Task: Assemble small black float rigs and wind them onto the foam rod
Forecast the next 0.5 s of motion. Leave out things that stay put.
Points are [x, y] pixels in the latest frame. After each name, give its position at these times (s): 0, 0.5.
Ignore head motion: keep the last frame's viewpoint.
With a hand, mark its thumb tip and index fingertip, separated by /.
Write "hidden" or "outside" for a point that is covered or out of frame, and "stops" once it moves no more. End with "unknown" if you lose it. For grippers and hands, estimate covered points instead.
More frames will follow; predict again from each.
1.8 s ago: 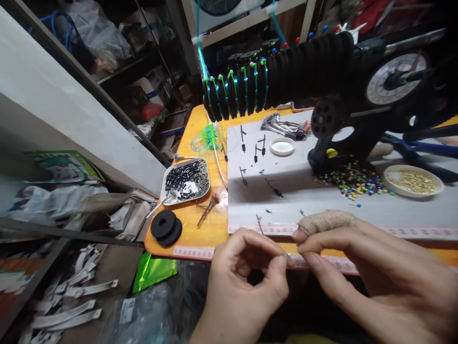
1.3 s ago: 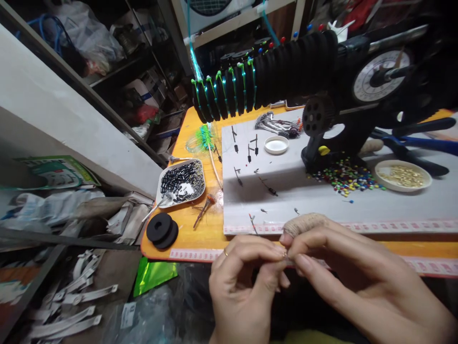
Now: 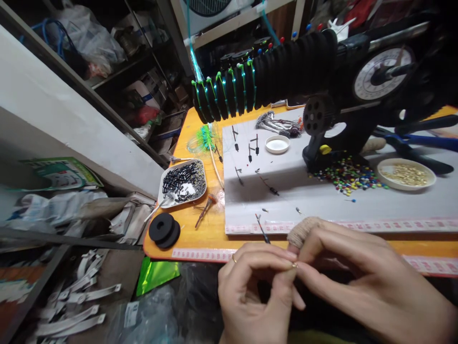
left hand: [292, 262]/[291, 270] [303, 273]/[287, 277]
right hand: [290, 263]/[307, 285] [309, 275]/[292, 278]

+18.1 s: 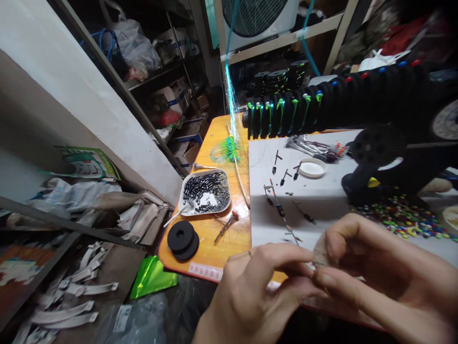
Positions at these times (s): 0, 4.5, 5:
small black float rig: [293, 236] hidden [311, 249]
left hand: [324, 288]/[319, 265] [307, 217]/[306, 233] [299, 228]/[318, 226]

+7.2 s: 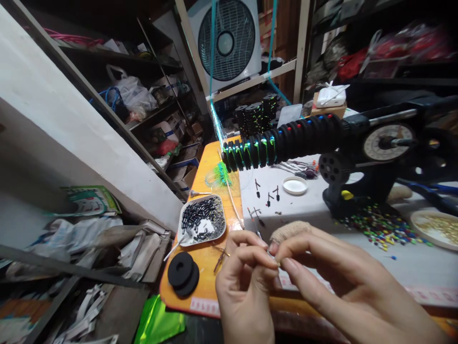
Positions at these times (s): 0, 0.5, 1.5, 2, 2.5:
small black float rig: [257, 230] [251, 232] [244, 231] [248, 246] [257, 251]
left hand: [271, 258]/[274, 270] [269, 256]/[273, 266] [258, 256]/[255, 264] [261, 262]/[251, 277] [279, 282]/[274, 302]
right hand: [271, 273]/[276, 265] [285, 264]/[277, 263] [253, 105]/[265, 126] [289, 249]/[266, 229] unknown

